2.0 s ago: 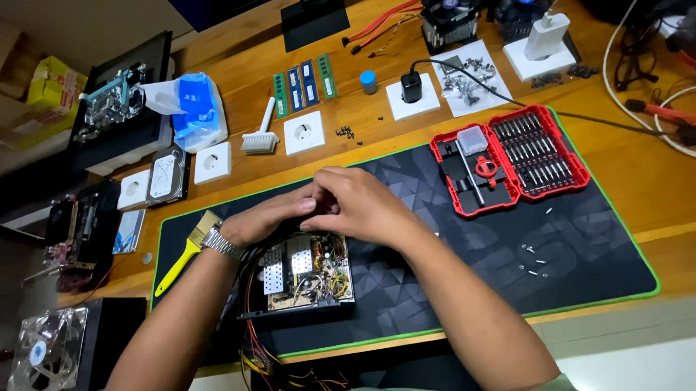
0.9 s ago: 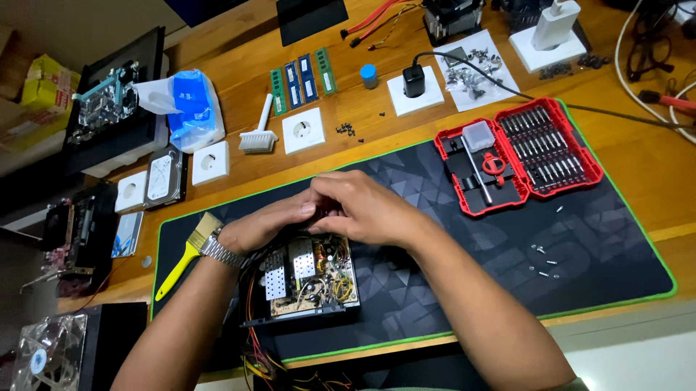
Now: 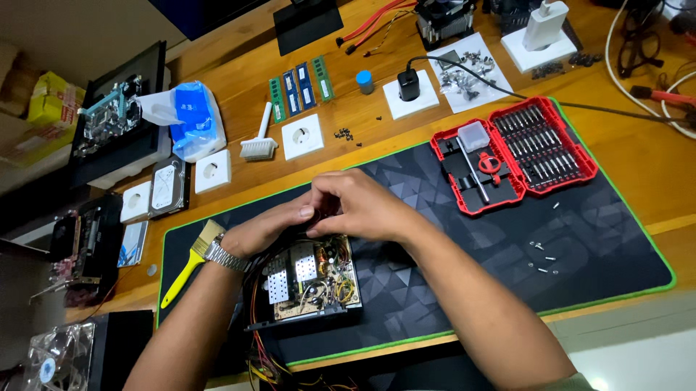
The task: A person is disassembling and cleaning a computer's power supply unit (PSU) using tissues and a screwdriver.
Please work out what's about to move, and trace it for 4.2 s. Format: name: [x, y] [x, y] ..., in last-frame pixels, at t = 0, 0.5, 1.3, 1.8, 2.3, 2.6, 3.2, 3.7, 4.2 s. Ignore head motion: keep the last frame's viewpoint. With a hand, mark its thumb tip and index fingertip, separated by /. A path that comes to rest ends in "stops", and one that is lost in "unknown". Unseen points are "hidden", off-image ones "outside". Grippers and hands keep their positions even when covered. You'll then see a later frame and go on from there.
left hand: [314, 210]/[333, 212] [309, 210]/[340, 193] [313, 216]/[337, 201] [317, 212]/[336, 210] [312, 207]/[331, 216] [312, 210]/[327, 213] [314, 213]/[333, 199] [317, 211]/[333, 218] [311, 209]/[328, 209]
right hand: [312, 237]/[318, 214] [312, 226]/[306, 216] [314, 236]/[304, 224] [309, 239]/[308, 204] [321, 226]/[304, 199] [306, 237]/[299, 194] [311, 240]/[297, 203] [311, 235]/[295, 202] [305, 238]/[297, 194]

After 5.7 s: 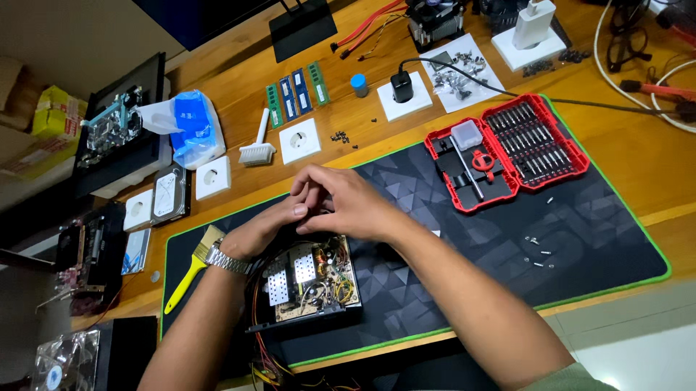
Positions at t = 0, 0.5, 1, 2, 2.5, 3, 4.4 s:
red and black screwdriver: [313, 210] [316, 212] [313, 213] [307, 213] [305, 272] [310, 277] [313, 205]
left hand: [307, 207]/[330, 199] [309, 209]/[331, 208] [307, 210]/[328, 190] [306, 208]/[316, 185] [324, 293]/[315, 288] [322, 295]/[313, 297] [310, 218]/[311, 207]
right hand: [299, 233]/[295, 195] [303, 243]/[293, 196] [312, 230]/[294, 198] [303, 237]/[304, 213] [306, 295]/[302, 269] [310, 292]/[314, 270] [310, 214]/[317, 199]

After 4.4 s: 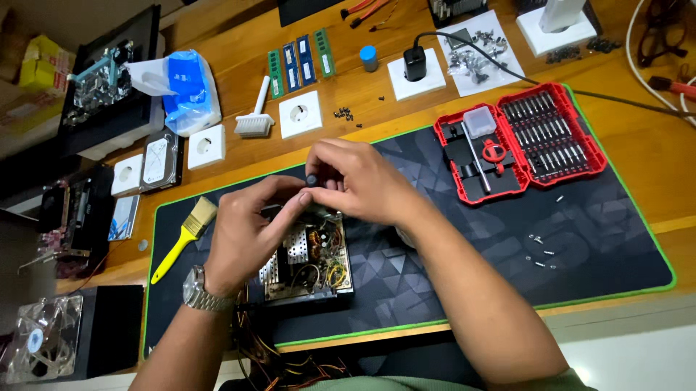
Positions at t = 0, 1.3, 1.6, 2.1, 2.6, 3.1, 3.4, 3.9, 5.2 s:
red and black screwdriver: [311, 182] [309, 199] [309, 194] [308, 194] [302, 195] [303, 195] [301, 193] [306, 238] [304, 253]
left hand: [307, 196]/[309, 185] [318, 213]/[316, 186] [323, 212]/[323, 194] [321, 217]/[324, 182] [333, 210]/[329, 188] [333, 210]/[325, 190] [319, 209]/[315, 194] [318, 259]/[321, 251] [310, 268]/[311, 261]
right hand: [307, 192]/[316, 177] [305, 201]/[297, 193] [302, 206]/[300, 190] [311, 198]/[298, 194] [295, 200]/[288, 186] [299, 209]/[291, 187] [300, 199]/[291, 185] [303, 255]/[300, 235] [306, 266]/[303, 248]

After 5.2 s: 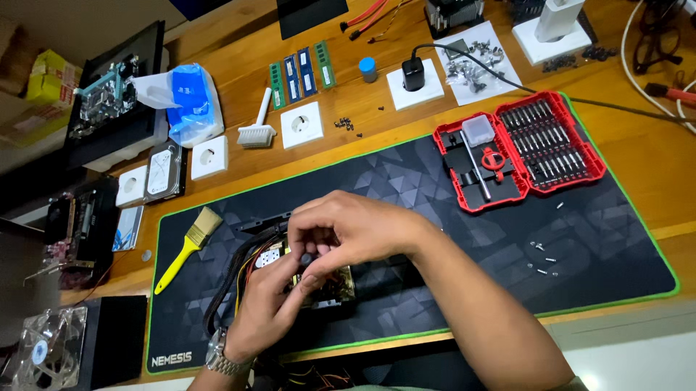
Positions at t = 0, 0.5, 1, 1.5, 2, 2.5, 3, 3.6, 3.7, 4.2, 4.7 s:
red and black screwdriver: [306, 262] [297, 246] [306, 199] stops
left hand: [312, 277]/[313, 270] [312, 262]/[311, 246] [306, 215]/[315, 203] [311, 216]/[313, 212] [314, 216]/[317, 211] [309, 217]/[315, 209] [309, 212]/[315, 205] [313, 213]/[316, 209] [311, 213]/[315, 208] [313, 211]/[315, 206] [318, 216]/[304, 218]
right hand: [307, 275]/[304, 258] [301, 261]/[301, 239] [308, 207]/[310, 191] [309, 210]/[311, 199] [310, 212]/[311, 200] [309, 212]/[312, 200] [311, 208]/[316, 196] [313, 208]/[316, 196] [312, 208]/[317, 196] [313, 207]/[316, 195] [308, 210]/[308, 193]

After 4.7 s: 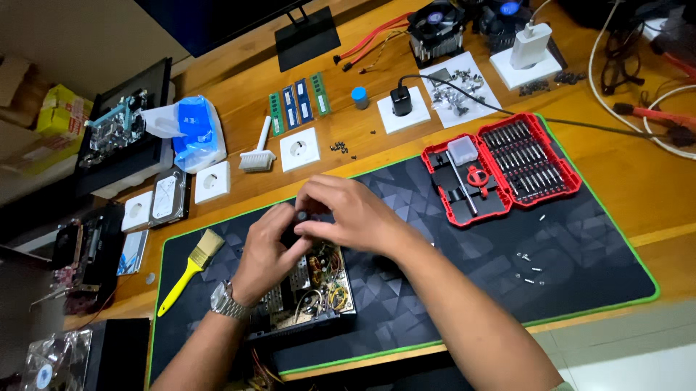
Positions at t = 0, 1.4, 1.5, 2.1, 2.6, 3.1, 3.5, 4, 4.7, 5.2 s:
open power supply unit with cables: [301, 288] [261, 297] [256, 298] [277, 295] [293, 307] [303, 300] [310, 289] [305, 296] [311, 291] [311, 292]
red and black screwdriver: [301, 218] [220, 255] [222, 260] [224, 303] [207, 341] [228, 349] [230, 341] [253, 318] stops
left hand: [313, 231]/[300, 234] [216, 259]/[221, 251] [220, 261]/[228, 253] [219, 309]/[233, 288] [217, 350]/[211, 331] [234, 360]/[233, 344] [235, 352]/[236, 337] [255, 332]/[249, 317] stops
right hand: [303, 225]/[302, 209] [249, 285]/[245, 271] [244, 308]/[249, 286] [266, 355]/[281, 345] [301, 311]/[313, 319] outside/[296, 383] [301, 367]/[301, 362] [321, 358]/[316, 351] stops

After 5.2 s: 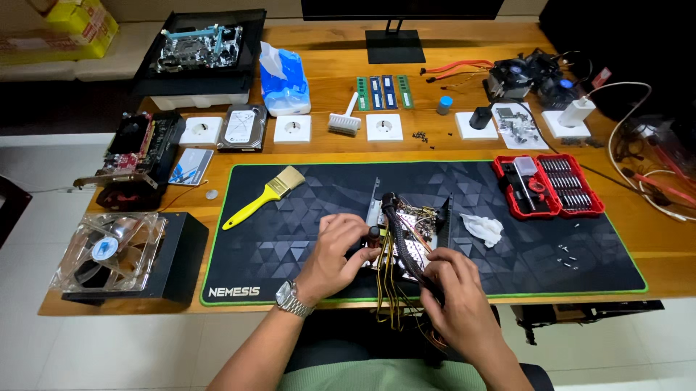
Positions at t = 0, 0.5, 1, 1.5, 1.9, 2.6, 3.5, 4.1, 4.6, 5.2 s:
left hand: [377, 249]/[370, 240] [388, 258]/[372, 248] [379, 256]/[367, 250] [378, 258]/[375, 247] [384, 254]/[372, 249] [384, 261]/[369, 252] [374, 250]/[366, 245] [373, 255]/[381, 238] [383, 255]/[369, 247] [374, 251]/[377, 235]
right hand: [423, 289]/[428, 279] [393, 294]/[410, 274] [371, 250]/[388, 245] [371, 257]/[372, 245] [372, 249]/[376, 238] [379, 257]/[370, 246] [373, 250]/[376, 234] [375, 255]/[368, 237] [379, 253]/[364, 237] [368, 240]/[381, 233]

